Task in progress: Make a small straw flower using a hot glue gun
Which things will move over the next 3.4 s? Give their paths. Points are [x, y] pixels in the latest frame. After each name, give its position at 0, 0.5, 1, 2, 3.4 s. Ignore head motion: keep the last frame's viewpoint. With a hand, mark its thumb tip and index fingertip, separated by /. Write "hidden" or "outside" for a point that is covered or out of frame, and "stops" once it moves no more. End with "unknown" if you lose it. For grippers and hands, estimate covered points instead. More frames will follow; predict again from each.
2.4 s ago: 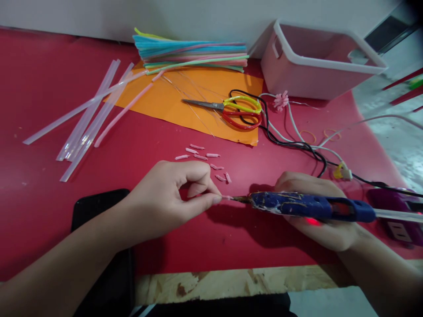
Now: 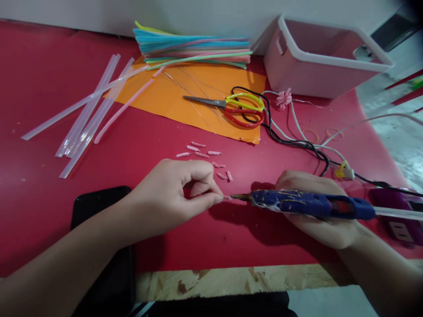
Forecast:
blue hot glue gun: [307, 203] [306, 202] [328, 181] [289, 165] [289, 165]
red and yellow scissors: [230, 105] [230, 105] [230, 105] [230, 105] outside
short pink pipe cleaner piece: [227, 197] [226, 197] [217, 180] [208, 177] hidden
left hand: [218, 197]/[187, 195] [218, 196]/[187, 194] [209, 179]/[199, 183] [201, 175]/[202, 178] unknown
right hand: [282, 207]/[280, 209] [282, 206]/[280, 208] [284, 181]/[286, 177] [284, 110]/[250, 109] [326, 130]/[325, 125]

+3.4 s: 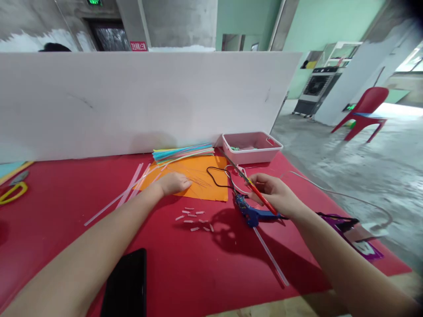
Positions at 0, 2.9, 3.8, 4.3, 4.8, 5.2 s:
red and yellow scissors: [251, 185] [251, 254] [246, 254] [236, 224] [225, 189] [200, 169]
right hand: [244, 194]/[249, 189] [245, 284]/[276, 277] [239, 275]/[261, 283] unknown

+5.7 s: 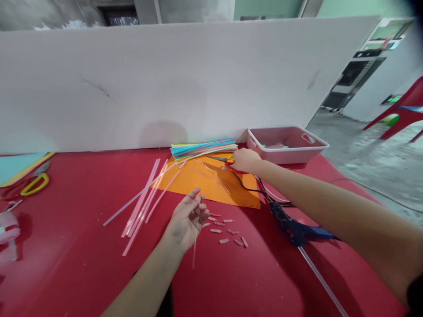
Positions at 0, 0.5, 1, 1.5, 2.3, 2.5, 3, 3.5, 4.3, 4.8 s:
red and yellow scissors: [229, 161] [235, 164] [239, 163] stops
thin white wire: [196, 233] [191, 225] [196, 226] [196, 229] [197, 232] [197, 229] [198, 236] hidden hidden hidden
light green pipe cleaner: [210, 152] [210, 152] [204, 153] [208, 144] [218, 150] [210, 166] [254, 175] [328, 224] [299, 240] [296, 248]
left hand: [199, 199]/[197, 190] [201, 194]/[198, 195] [200, 192]/[196, 194] [200, 193]/[195, 197] [197, 194]/[194, 194] [197, 194]/[194, 195] [202, 196]/[197, 199] [255, 235]/[245, 242] [268, 255]/[252, 262] [270, 266]/[257, 272]
right hand: [231, 166]/[233, 161] [227, 162]/[227, 156] [198, 161]/[198, 155] [199, 153]/[198, 146] [207, 156]/[207, 151] [199, 169]/[199, 163] [240, 171]/[233, 171] [287, 225]/[277, 223] [278, 250]/[270, 250] [275, 260]/[264, 259]

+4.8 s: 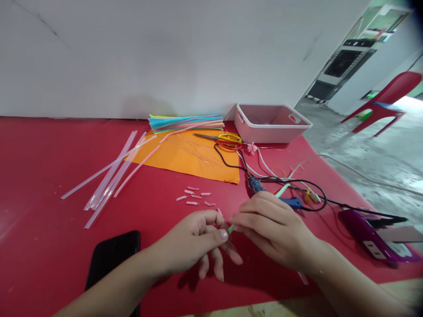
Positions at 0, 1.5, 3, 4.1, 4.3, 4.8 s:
light green pipe cleaner: [261, 210] [235, 217] [236, 235] [232, 230] [231, 220] [233, 225]
left hand: [237, 230]/[224, 237] [233, 220]/[222, 228] [219, 241]/[223, 252] [217, 234]/[218, 245] [217, 228]/[219, 237] [218, 231]/[222, 239]
right hand: [242, 225]/[232, 225] [246, 220]/[238, 218] [246, 227]/[235, 232] [241, 225]/[236, 229] [240, 218]/[234, 221] [246, 215]/[234, 220]

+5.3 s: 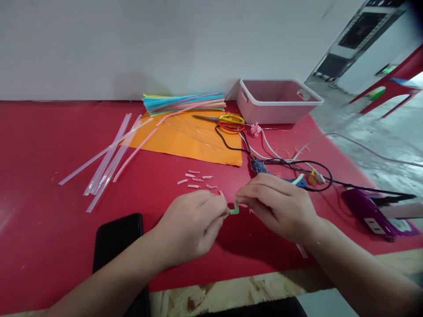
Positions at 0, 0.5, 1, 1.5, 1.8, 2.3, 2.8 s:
light green pipe cleaner: [236, 208] [226, 204] [235, 191] [236, 200] [236, 199] [232, 202] [242, 218]
left hand: [218, 214]/[223, 220] [220, 193]/[214, 202] [220, 187]/[209, 196] [232, 204]/[223, 212] [230, 207]/[222, 215] [221, 209]/[220, 218] [227, 226]/[227, 235]
right hand: [245, 197]/[238, 202] [235, 218]/[230, 222] [251, 198]/[247, 205] [238, 205]/[230, 190] [243, 202]/[238, 203] [246, 206]/[239, 207] [242, 209]/[241, 212]

